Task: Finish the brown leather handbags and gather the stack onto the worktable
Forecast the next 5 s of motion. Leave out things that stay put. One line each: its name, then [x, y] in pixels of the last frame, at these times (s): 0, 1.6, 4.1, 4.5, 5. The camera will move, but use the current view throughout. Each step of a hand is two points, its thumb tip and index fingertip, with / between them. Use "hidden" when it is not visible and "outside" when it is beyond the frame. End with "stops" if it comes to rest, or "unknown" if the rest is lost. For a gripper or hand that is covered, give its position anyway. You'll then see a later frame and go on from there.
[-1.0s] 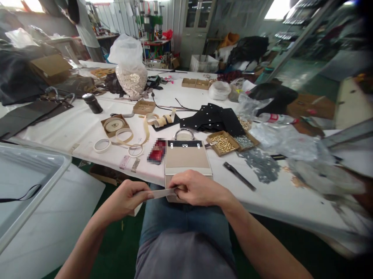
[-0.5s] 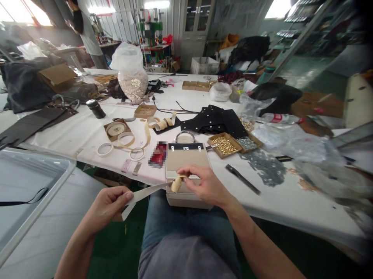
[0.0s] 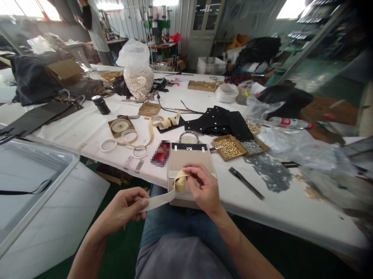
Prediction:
beige tape strip: [166, 198] [151, 190] hidden [159, 196] [157, 206]
left hand: [148, 201]/[149, 204] [96, 189]/[95, 201] [120, 199]/[125, 171] [155, 193]/[157, 200] [158, 196]/[164, 204]
right hand: [190, 175]/[184, 172] [217, 169]/[216, 173] unknown

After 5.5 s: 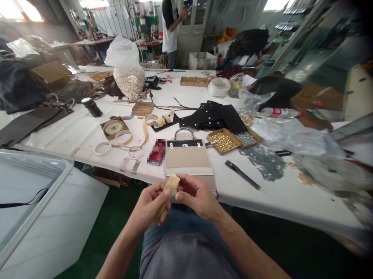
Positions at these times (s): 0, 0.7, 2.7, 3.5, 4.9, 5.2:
beige tape strip: [169, 189] [178, 188] [180, 178] [183, 190] [178, 199] [178, 201]
left hand: [171, 189]/[169, 197] [180, 188]/[183, 201] [183, 179]/[187, 180] [178, 189]/[183, 191] [180, 199]/[182, 201] [177, 196]/[179, 200]
right hand: [176, 192]/[171, 179] [183, 188]/[184, 173] unknown

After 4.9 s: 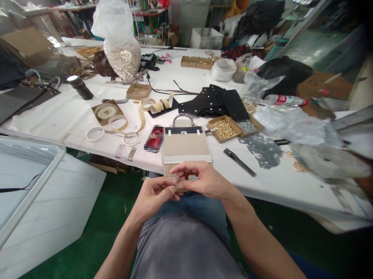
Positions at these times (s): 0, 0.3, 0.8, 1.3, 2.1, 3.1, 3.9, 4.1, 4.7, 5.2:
beige tape strip: [177, 187] [176, 188] [176, 189] [177, 191] stops
left hand: [178, 187]/[181, 189] [175, 183]/[177, 188] [176, 184]/[175, 190] [176, 187]/[177, 193] [176, 189]/[176, 195] [176, 190]/[176, 197] [175, 190]/[176, 191] [175, 189]/[178, 190] [176, 192]/[178, 195] [174, 190]/[177, 195]

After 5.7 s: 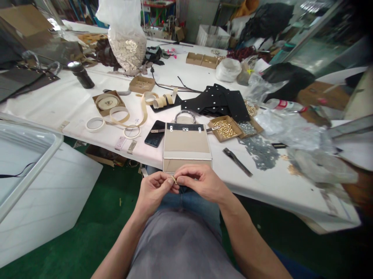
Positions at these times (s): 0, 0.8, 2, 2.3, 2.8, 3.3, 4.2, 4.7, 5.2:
beige tape strip: [174, 181] [171, 181] [170, 182] [172, 181] [170, 178] [172, 180] [168, 169] [162, 158] [184, 149]
left hand: [174, 178]/[175, 183] [174, 182]/[175, 187] [173, 182]/[173, 188] [174, 182]/[174, 187] [166, 183]/[170, 184] [171, 186]/[170, 172] [168, 171]/[169, 176] [166, 156]/[162, 165] [180, 148]/[172, 155]
right hand: [177, 180]/[174, 181] [178, 182]/[173, 186] [176, 182]/[172, 185] [177, 180]/[173, 183] [177, 173]/[176, 175] [178, 175]/[176, 178] [175, 173]/[172, 180] [182, 162]/[184, 150] [186, 153]/[192, 139]

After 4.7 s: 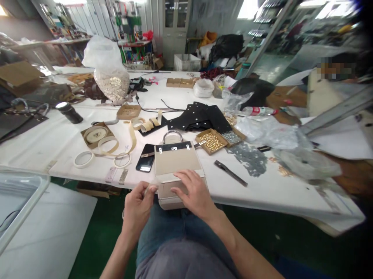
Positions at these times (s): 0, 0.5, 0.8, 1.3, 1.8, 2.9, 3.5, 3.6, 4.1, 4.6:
beige tape strip: [152, 188] [172, 174] [174, 173] [161, 159] [149, 171] [147, 173] [147, 173] [147, 173] [150, 174] [125, 160]
left hand: [155, 186]/[152, 196] [167, 174]/[161, 183] [171, 173]/[163, 180] [172, 150]/[166, 158] [170, 146]/[165, 150] [169, 147]/[164, 150] [167, 147]/[162, 151] [167, 147]/[162, 151] [167, 149]/[163, 151] [122, 123]/[124, 141]
right hand: [172, 189]/[172, 176] [173, 180]/[178, 162] [180, 172]/[183, 164] [184, 152]/[182, 154] [180, 146]/[178, 148] [175, 147]/[173, 148] [173, 148]/[173, 148] [173, 148]/[173, 148] [174, 149]/[173, 149] [178, 147]/[175, 144]

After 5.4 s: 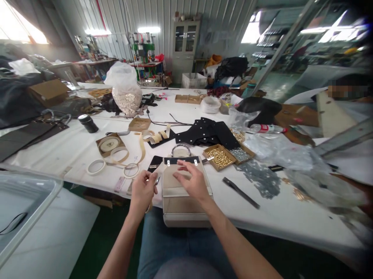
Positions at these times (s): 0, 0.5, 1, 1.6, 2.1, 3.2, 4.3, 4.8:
beige tape strip: [152, 190] [163, 179] [165, 173] [165, 172] [164, 172] [166, 173] [190, 197] [197, 177]
left hand: [156, 172]/[153, 181] [163, 178]/[160, 188] [168, 172]/[165, 184] [168, 171]/[167, 180] [169, 173]/[166, 180] [170, 172]/[168, 178] [199, 182]/[197, 188] [201, 175]/[202, 187]
right hand: [175, 173]/[178, 162] [171, 172]/[171, 174] [170, 161]/[169, 164] [169, 161]/[169, 163] [167, 162]/[166, 163] [169, 165]/[169, 166] [198, 179]/[197, 175] [201, 165]/[199, 167]

